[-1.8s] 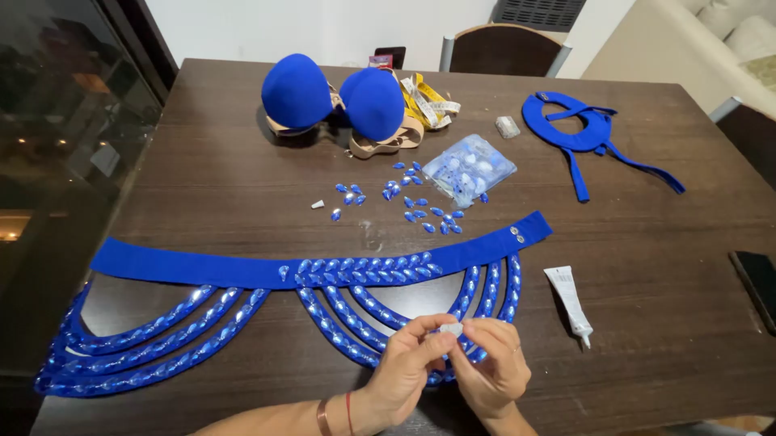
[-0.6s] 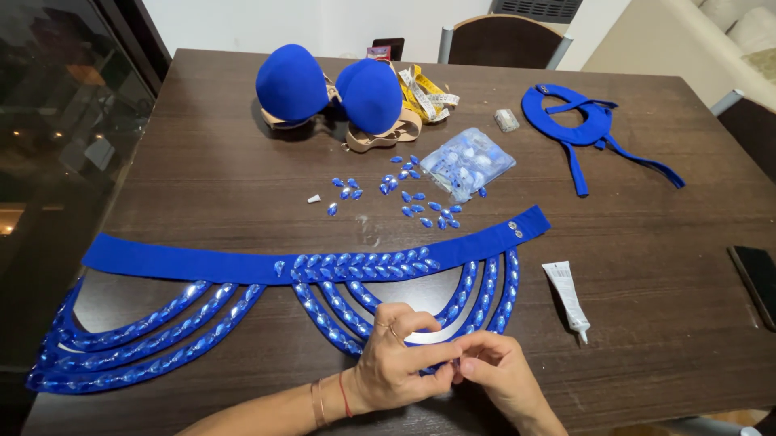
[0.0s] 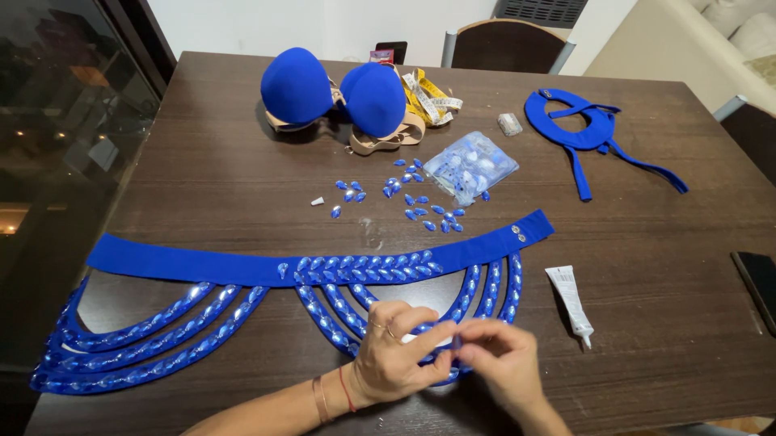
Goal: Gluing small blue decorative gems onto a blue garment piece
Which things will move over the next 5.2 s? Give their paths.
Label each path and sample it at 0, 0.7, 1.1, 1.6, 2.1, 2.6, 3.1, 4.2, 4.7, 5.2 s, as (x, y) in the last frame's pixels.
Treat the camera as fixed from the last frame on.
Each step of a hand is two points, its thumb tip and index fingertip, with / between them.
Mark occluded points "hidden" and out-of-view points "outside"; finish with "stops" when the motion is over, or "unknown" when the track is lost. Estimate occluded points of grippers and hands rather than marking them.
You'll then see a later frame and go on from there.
small blue teardrop gem: (456, 344) (439, 255) (438, 256) (442, 254) (439, 256) (440, 255) (439, 256) (437, 258) (438, 259) hidden
left hand: (449, 345)/(452, 325) (364, 339)/(356, 327) (356, 335)/(348, 327) (354, 334)/(348, 328) (353, 336)/(348, 331) (354, 338)/(349, 334) stops
right hand: (459, 351)/(465, 337) (436, 263)/(437, 252) (437, 261)/(437, 256) (442, 260)/(437, 251) (438, 261)/(436, 252) (445, 257)/(442, 252) (438, 252)/(437, 249) (411, 264)/(421, 259) (411, 264)/(419, 255) (400, 266)/(408, 260)

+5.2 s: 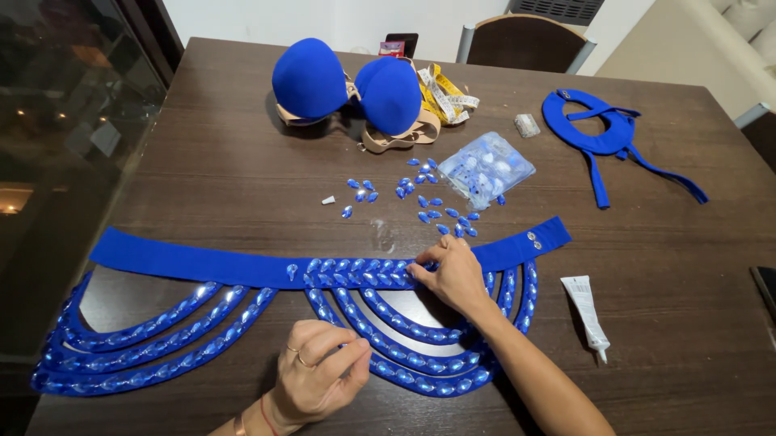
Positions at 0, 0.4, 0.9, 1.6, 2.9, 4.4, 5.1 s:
clear plastic bag of blue gems: (486, 168) (486, 168) (486, 168) (486, 168) (486, 168) (485, 168) (470, 170)
left hand: (369, 351)/(365, 344) (369, 350)/(364, 344) (370, 350)/(365, 344) (370, 348)/(362, 342) (330, 279)/(297, 245) (287, 291)/(284, 238) (289, 290)/(287, 237)
right hand: (410, 268)/(419, 262) (405, 263)/(414, 259) (394, 267)/(405, 262) (454, 223)/(451, 225) (445, 219)/(446, 210) (516, 152)/(533, 144) (508, 149)/(507, 140)

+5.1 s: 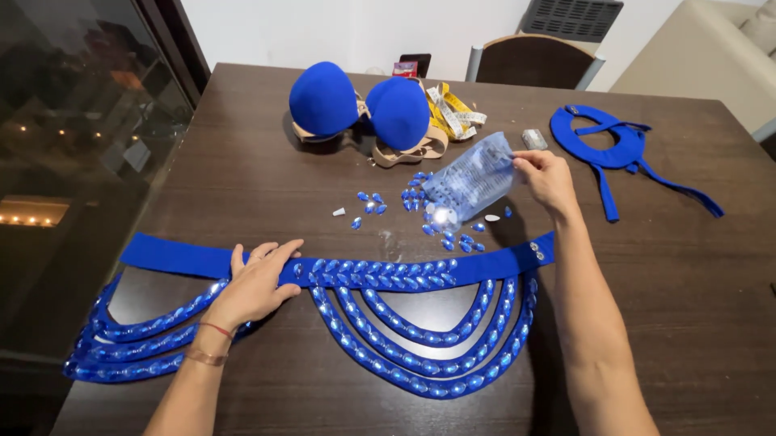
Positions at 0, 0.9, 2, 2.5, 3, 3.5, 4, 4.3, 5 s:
white glue tube: (590, 326) (590, 326) (590, 326) (592, 325) (528, 274) (516, 306) (509, 313) (510, 313) (520, 314)
clear plastic bag of blue gems: (470, 180) (481, 193) stops
small blue teardrop gem: hidden (442, 219) (446, 242) (427, 262) (442, 278) (444, 293) stops
left hand: (298, 293)/(298, 243) (369, 266)/(373, 239) (441, 248)/(438, 241) (427, 270)/(428, 259) (445, 289)/(443, 269) (446, 304)/(445, 285) stops
right hand: (512, 162)/(511, 154) (436, 225)/(441, 216) (451, 253)/(455, 237) (573, 323)/(599, 309) (521, 275)/(528, 262) (486, 300)/(509, 286) (489, 306)/(503, 300) (492, 304)/(506, 298) (503, 300)/(516, 297)

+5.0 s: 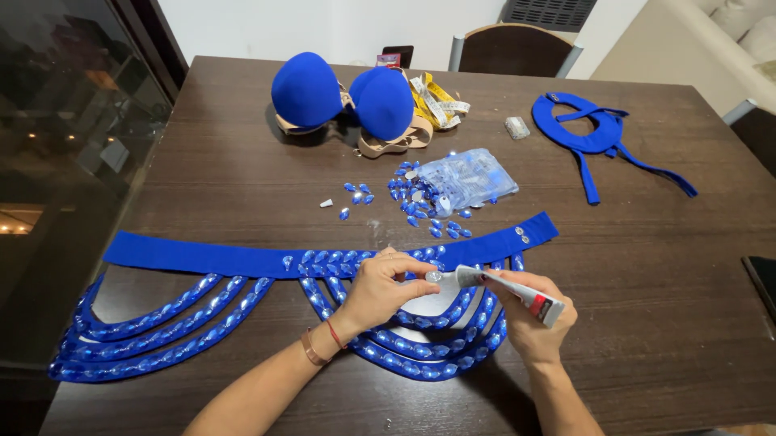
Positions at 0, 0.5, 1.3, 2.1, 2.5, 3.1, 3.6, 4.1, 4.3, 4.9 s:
white glue tube: (509, 291) (512, 258) (552, 291) stops
blue belt with jeweled loops: (330, 263) (330, 263) (330, 263) (330, 263) (330, 263) (330, 263) (330, 263) (330, 263) (326, 267) (301, 277)
small blue teardrop gem: (434, 276) (424, 263) (414, 252) (471, 268) (485, 260) (471, 254) (464, 253) (446, 267) (444, 269) (422, 281)
left hand: (437, 288)/(435, 271) (430, 273)/(424, 254) (420, 262)/(411, 244) (481, 279)/(473, 253) (498, 268)/(491, 251) (475, 250)/(468, 239) (455, 265)/(440, 225) (373, 306)/(350, 245) (369, 311)/(347, 245) (341, 321)/(321, 253)
right hand: (492, 283)/(504, 279) (500, 256)/(541, 232) (554, 279)/(565, 265) (485, 261)/(478, 257) (491, 252)/(495, 243) (470, 261)/(472, 244) (466, 256)/(467, 244) (452, 272)/(451, 263) (450, 275)/(447, 266) (426, 289)/(424, 279)

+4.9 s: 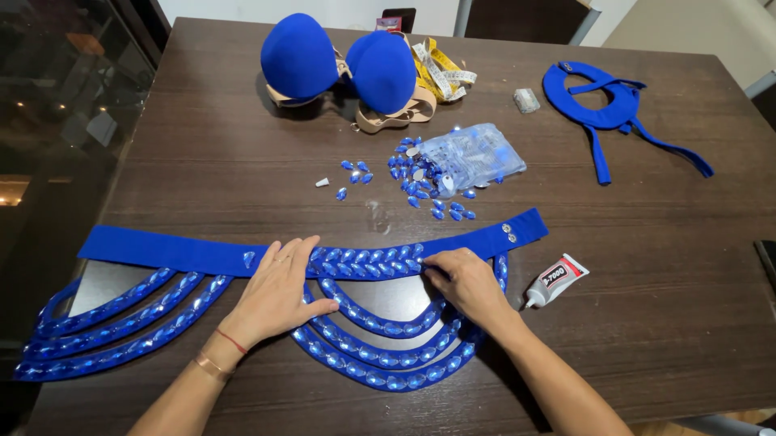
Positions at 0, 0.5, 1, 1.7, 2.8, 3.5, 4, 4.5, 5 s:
white glue tube: (555, 280) (555, 280) (555, 280) (555, 280) (566, 280) (479, 256) (474, 252) (512, 265) (504, 289)
left hand: (339, 308)/(317, 237) (338, 308)/(318, 237) (338, 309)/(318, 237) (340, 309)/(321, 234) (421, 159)/(421, 160) (430, 257)/(431, 242) (428, 269)/(424, 249) (421, 266)/(421, 252) (424, 272)/(425, 257)
right hand: (428, 273)/(425, 263) (427, 272)/(426, 264) (435, 262)/(431, 254) (431, 259)/(431, 253) (549, 283)/(582, 237) (473, 247)/(457, 237) (461, 246)/(450, 238) (483, 250)/(486, 235) (467, 260)/(478, 249)

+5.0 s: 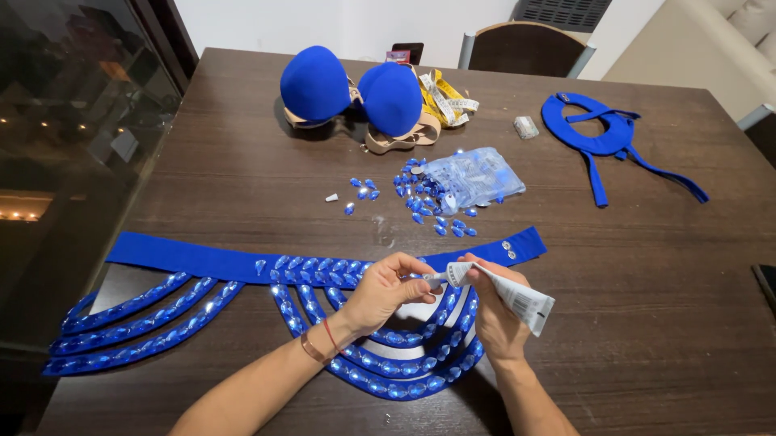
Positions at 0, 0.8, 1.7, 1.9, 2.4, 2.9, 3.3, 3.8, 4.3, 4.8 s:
white glue tube: (502, 291) (501, 296) (538, 262) (550, 282) (550, 308) (548, 303) stops
small blue teardrop gem: (430, 281) (435, 284) (426, 275) (421, 265) (432, 282) (455, 311) (454, 299) (454, 286) (433, 260) (435, 261)
left hand: (429, 283)/(430, 270) (430, 288)/(429, 274) (427, 277)/(427, 265) (419, 268)/(417, 250) (431, 291)/(419, 248) (432, 327)/(450, 304) (444, 348)/(450, 338) (411, 327)/(413, 321) (366, 331)/(364, 325) (364, 332)/(362, 327)
right hand: (470, 271)/(480, 261) (473, 274)/(475, 267) (498, 261)/(537, 237) (528, 289)/(583, 256) (545, 293)/(575, 266) (451, 334)/(435, 280) (445, 364)/(421, 302) (452, 300)/(463, 258) (430, 269)/(443, 259) (437, 263)/(439, 264)

